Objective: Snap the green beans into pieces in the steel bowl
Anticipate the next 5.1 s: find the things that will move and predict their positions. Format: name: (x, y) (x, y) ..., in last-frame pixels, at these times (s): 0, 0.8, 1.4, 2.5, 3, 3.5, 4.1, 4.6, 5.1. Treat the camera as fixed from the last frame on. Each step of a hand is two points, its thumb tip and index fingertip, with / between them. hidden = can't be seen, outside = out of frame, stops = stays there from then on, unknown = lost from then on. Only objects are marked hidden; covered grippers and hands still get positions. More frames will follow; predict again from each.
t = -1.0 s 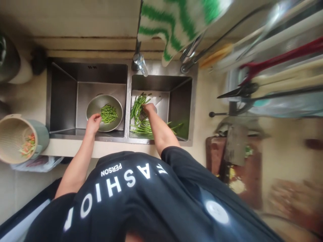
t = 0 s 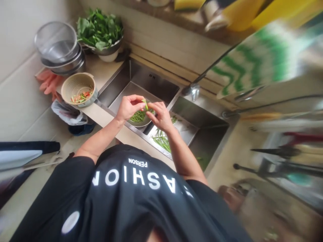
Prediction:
right hand: (146, 112)/(144, 107) (143, 108)/(143, 113) (144, 101)/(145, 111) (145, 106)/(142, 107) (148, 107)/(144, 108) (147, 105)/(143, 105) (148, 105)/(144, 105) stops

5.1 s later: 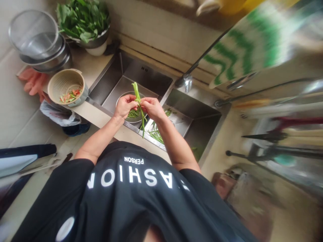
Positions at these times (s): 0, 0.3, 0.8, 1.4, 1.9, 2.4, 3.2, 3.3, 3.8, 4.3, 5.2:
long green bean: (140, 105) (139, 103) (142, 102) (138, 100) (142, 104) (149, 100) (145, 102) (146, 102) (146, 104) (143, 100) (148, 100)
left hand: (139, 104)/(136, 100) (141, 101)/(137, 100) (141, 102)/(137, 100) (142, 102)/(138, 100) (140, 99)/(136, 99) (134, 104)/(137, 99) (137, 94)/(134, 98) (134, 93)/(134, 95) (138, 100)/(138, 100) (139, 99)/(139, 100) (135, 105)/(135, 104)
right hand: (140, 103)/(137, 105) (140, 102)/(138, 105) (141, 94)/(142, 102) (138, 103)/(138, 105) (139, 98)/(141, 103) (147, 102)/(148, 104) (137, 92)/(139, 98) (139, 90)/(139, 98) (140, 96)/(142, 99) (138, 104)/(142, 105) (143, 100)/(145, 102)

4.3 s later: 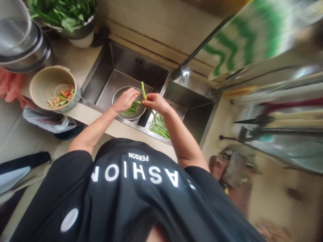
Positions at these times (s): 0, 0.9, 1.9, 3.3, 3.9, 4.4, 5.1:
long green bean: (145, 97) (150, 97) (141, 100) (144, 100) (140, 100) stops
left hand: (140, 97)/(140, 97) (133, 102)/(133, 101) (138, 100)/(137, 102) (138, 101)/(136, 94) (140, 100)/(138, 100) (139, 99)/(136, 99) (141, 104)/(139, 104)
right hand: (140, 103)/(144, 103) (144, 97)/(146, 99) (142, 100)/(142, 105) (145, 102)/(144, 104) (141, 101)/(139, 109) (140, 101)/(138, 109) (140, 100)/(142, 106)

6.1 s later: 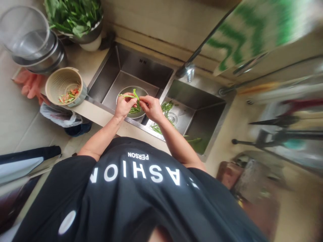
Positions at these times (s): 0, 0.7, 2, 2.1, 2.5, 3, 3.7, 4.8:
long green bean: (138, 100) (139, 101) (150, 96) (150, 97) (147, 100) (146, 100) (164, 93) (149, 95)
left hand: (137, 98)/(135, 96) (139, 101)/(137, 99) (137, 95)/(135, 102) (136, 103)/(136, 103) (145, 100)/(145, 95) (143, 98)/(139, 96) (134, 99)/(133, 100) (140, 94)/(140, 94)
right hand: (140, 101)/(136, 102) (138, 100)/(138, 104) (144, 89)/(144, 95) (145, 90)/(146, 96) (141, 101)/(143, 102) (143, 97)/(144, 99) (162, 83)/(161, 89) (147, 84)/(145, 92)

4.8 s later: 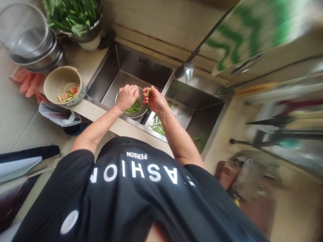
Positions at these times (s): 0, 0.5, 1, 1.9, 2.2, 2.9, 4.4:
long green bean: (148, 95) (143, 95) (139, 96) (140, 99) (141, 100) (142, 96) (142, 100)
left hand: (139, 93)/(138, 94) (143, 96)/(140, 93) (140, 96)/(137, 93) (139, 98)/(137, 96) (140, 97)/(138, 94) (145, 99)/(140, 96) (142, 104)/(137, 101)
right hand: (146, 84)/(144, 92) (140, 98)/(145, 95) (138, 97)/(141, 96) (139, 99)/(140, 100) (142, 99)/(140, 103) (143, 98)/(138, 97) (142, 95)/(141, 100)

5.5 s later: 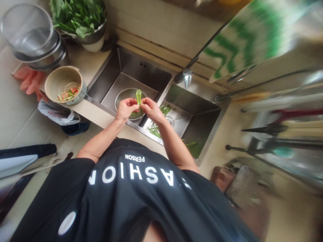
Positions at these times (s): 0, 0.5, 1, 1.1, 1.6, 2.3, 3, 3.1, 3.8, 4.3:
long green bean: (139, 101) (140, 100) (153, 102) (163, 106) (141, 103) (141, 101) (138, 101) (138, 102) (141, 102) (147, 96)
left hand: (141, 106)/(137, 103) (141, 101)/(138, 98) (131, 94)/(127, 94) (126, 93)/(122, 93) (137, 103)/(138, 101) (134, 96)/(134, 100) (133, 98)/(137, 95) (134, 97)/(139, 94) (139, 103)/(139, 105) (132, 104)/(135, 105)
right hand: (139, 104)/(139, 105) (140, 101)/(138, 104) (155, 92)/(154, 98) (166, 89)/(165, 96) (139, 104)/(142, 108) (137, 94)/(140, 97) (137, 101)/(137, 100) (136, 102)/(135, 101) (142, 104)/(142, 108) (146, 95)/(145, 96)

